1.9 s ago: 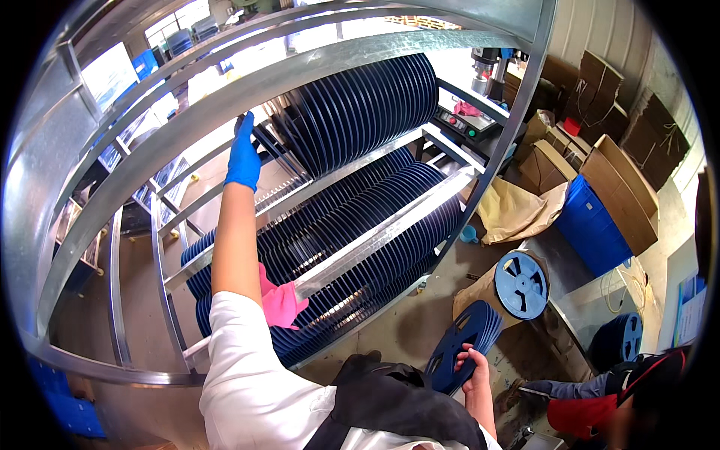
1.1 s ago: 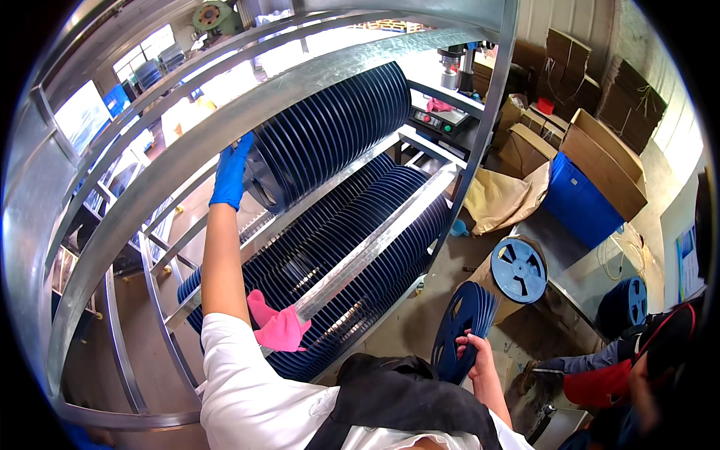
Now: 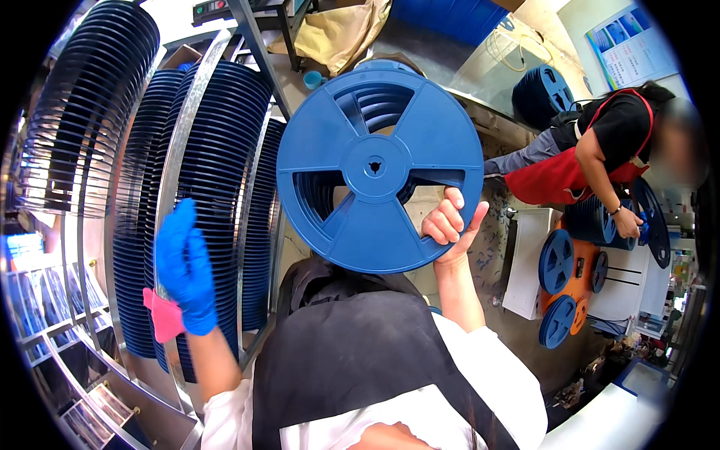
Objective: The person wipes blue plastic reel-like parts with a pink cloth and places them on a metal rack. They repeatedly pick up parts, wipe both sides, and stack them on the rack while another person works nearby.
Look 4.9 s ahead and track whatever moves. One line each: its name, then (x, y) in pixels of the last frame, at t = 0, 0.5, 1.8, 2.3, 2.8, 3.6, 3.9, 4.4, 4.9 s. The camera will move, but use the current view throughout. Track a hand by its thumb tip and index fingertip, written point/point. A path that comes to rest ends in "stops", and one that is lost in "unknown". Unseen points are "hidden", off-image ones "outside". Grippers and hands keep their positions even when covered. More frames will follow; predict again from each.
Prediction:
stack of blue reels: (378, 169) (390, 181) (421, 215) (419, 210) (411, 200) (362, 184) (369, 192) (379, 191) (391, 188)
blue plastic reel: (375, 166) (379, 179) (275, 188) (269, 186) (214, 231) (72, 224) (76, 213) (70, 217) hidden
left hand: (188, 231)/(184, 209) (340, 218)/(326, 192) (254, 211)/(315, 194) (254, 200)/(302, 176) (198, 268)/(237, 229) (50, 214)/(60, 208) (50, 209)/(63, 199) (40, 221)/(49, 212) (36, 229)/(37, 215)
right hand: (488, 203)/(461, 205) (493, 214)/(462, 215) (451, 203)/(436, 204) (449, 197)/(438, 197) (429, 190)/(417, 188) (389, 171)/(384, 168) (393, 186)/(390, 179) (406, 186)/(401, 181) (425, 192)/(418, 177)

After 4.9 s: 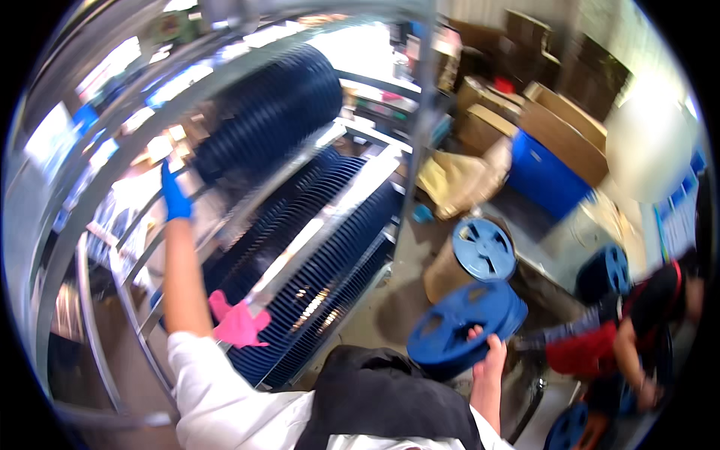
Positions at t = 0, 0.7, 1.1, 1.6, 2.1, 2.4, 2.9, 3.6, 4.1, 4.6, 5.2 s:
stack of blue reels: (466, 326) (493, 317) (493, 326) (498, 331) (498, 354) (496, 351) (500, 351) (532, 301) (541, 305) (548, 307) (546, 314)
blue plastic reel: hidden (494, 312) (494, 319) (472, 318) (418, 292) (422, 289) (426, 293) (468, 325) hidden hidden hidden
left hand: (168, 162)/(174, 153) (366, 259)/(370, 221) (395, 295)/(397, 276) (454, 337)/(447, 307) (395, 304)/(429, 303) (398, 294)/(436, 299) (396, 297)/(434, 308) (445, 305)/(469, 333) unknown
right hand: (490, 336)/(488, 325) (537, 375)/(528, 356) (534, 377)/(527, 361) (503, 357)/(487, 337) (510, 347)/(507, 342) (517, 355)/(513, 346) (512, 361)/(508, 351) (517, 312)/(521, 307) (513, 303)/(521, 301) (521, 305)/(529, 300) (520, 314)/(526, 308)

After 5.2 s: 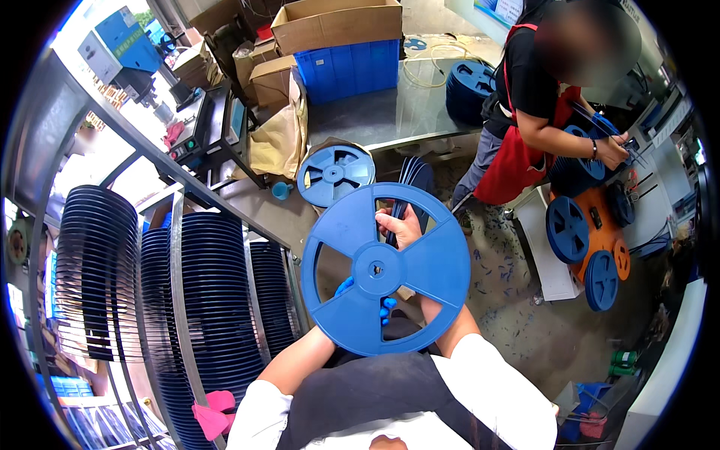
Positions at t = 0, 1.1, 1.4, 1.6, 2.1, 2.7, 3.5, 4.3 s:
stack of blue reels: (409, 189) (401, 239) (400, 233) (400, 237) (378, 246) (355, 264) (444, 270) (425, 234)
blue plastic reel: hidden (265, 303) (270, 296) (275, 297) (324, 271) (305, 285) (293, 271) (258, 294)
right hand: (381, 214)/(386, 201) (487, 238)/(460, 236) (491, 236)/(467, 235) (494, 241)/(469, 245) (444, 257)/(409, 264) (360, 301)/(355, 283) (458, 259)/(454, 257) (505, 251)/(478, 239)

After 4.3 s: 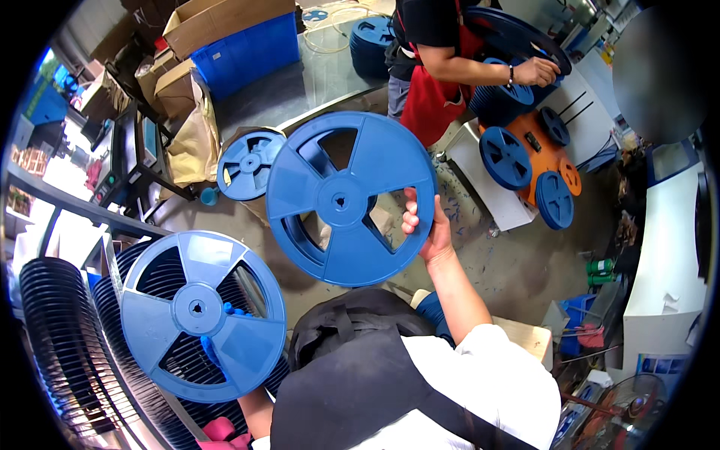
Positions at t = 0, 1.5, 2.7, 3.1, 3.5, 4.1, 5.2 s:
stack of blue reels: (350, 199) (404, 193) (372, 178) (376, 168) (293, 215) (299, 220) (267, 250)
blue plastic reel: (201, 313) (274, 243) (226, 277) (242, 263) hidden hidden hidden
left hand: (207, 338)/(224, 304) (289, 263)/(304, 237) (246, 300)/(260, 276) (254, 292)/(265, 271) (316, 242)/(324, 224) (314, 238)/(325, 219) (269, 269)/(293, 241)
right hand: (440, 194)/(408, 189) (445, 180)/(419, 186) (463, 181)/(438, 179) (470, 170)/(441, 167) (300, 288)/(296, 262) (343, 230)/(334, 197) (352, 221)/(341, 201)

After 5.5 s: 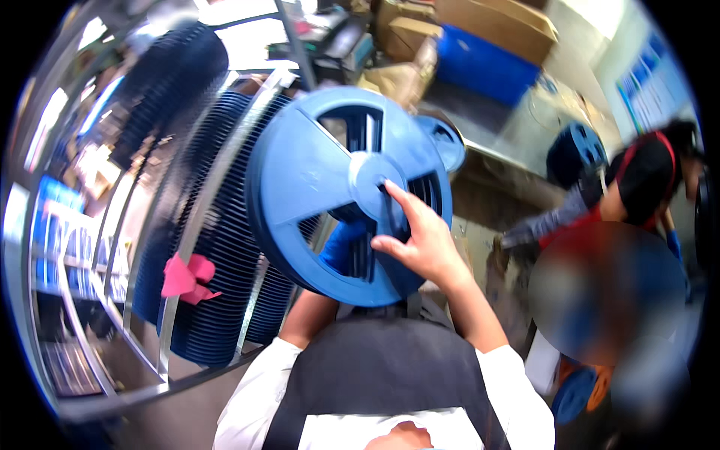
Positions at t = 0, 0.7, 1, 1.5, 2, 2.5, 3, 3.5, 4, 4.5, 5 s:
stack of blue reels: (351, 196) (97, 256) (94, 203) (134, 194) (132, 190) (109, 162) (109, 162) hidden hidden hidden hidden
thick stack of blue reels: hidden hidden hidden hidden hidden hidden hidden (433, 399) (433, 415) (417, 412) (408, 410)
left hand: (352, 209)/(382, 198) (122, 263)/(116, 253) (106, 196)/(108, 186) (114, 196)/(129, 194) (117, 196)/(116, 191) (76, 193)/(86, 179) (69, 171)/(70, 170) (313, 135)/(324, 113) (402, 323)/(416, 325) (400, 315)/(409, 314) (383, 314)/(390, 312)
right hand: (375, 244)/(391, 181) (135, 251)/(128, 229) (105, 182)/(109, 187) (133, 187)/(125, 161) (177, 160)/(169, 136) (344, 180)/(346, 164) (388, 190)/(392, 174) (401, 292)/(405, 289) (374, 393)/(382, 402) (380, 378)/(389, 382) (366, 371)/(375, 374)

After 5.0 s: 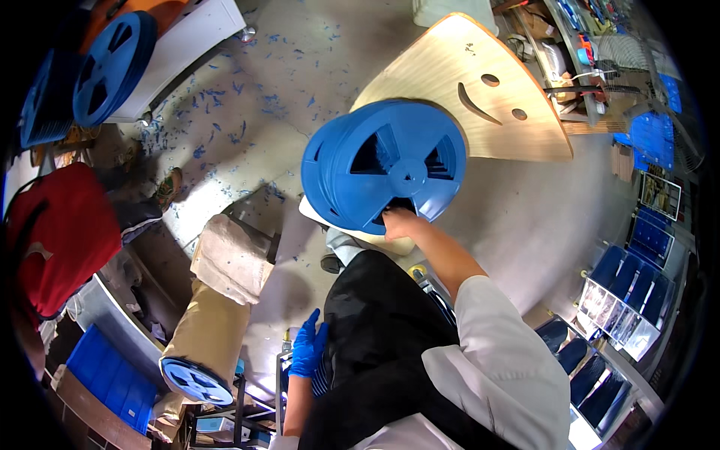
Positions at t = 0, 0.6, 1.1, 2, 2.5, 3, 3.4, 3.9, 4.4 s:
pink cloth: hidden hidden hidden hidden (447, 442) (476, 414) (305, 430) (293, 395) (330, 415)
thick stack of blue reels: (394, 166) (413, 173) (289, 384) (234, 449) (285, 442) outside outside outside (266, 425)
left hand: (325, 327)/(316, 312) (318, 332)/(307, 317) (296, 362)/(280, 349) (323, 384)/(310, 380) outside (487, 449)/(484, 448) outside (319, 418)/(305, 421) (352, 429)/(329, 442)
right hand: (389, 239)/(384, 216) (399, 238)/(402, 221) (303, 356)/(287, 340) (218, 405)/(227, 404) (244, 449)/(256, 446) outside outside outside outside

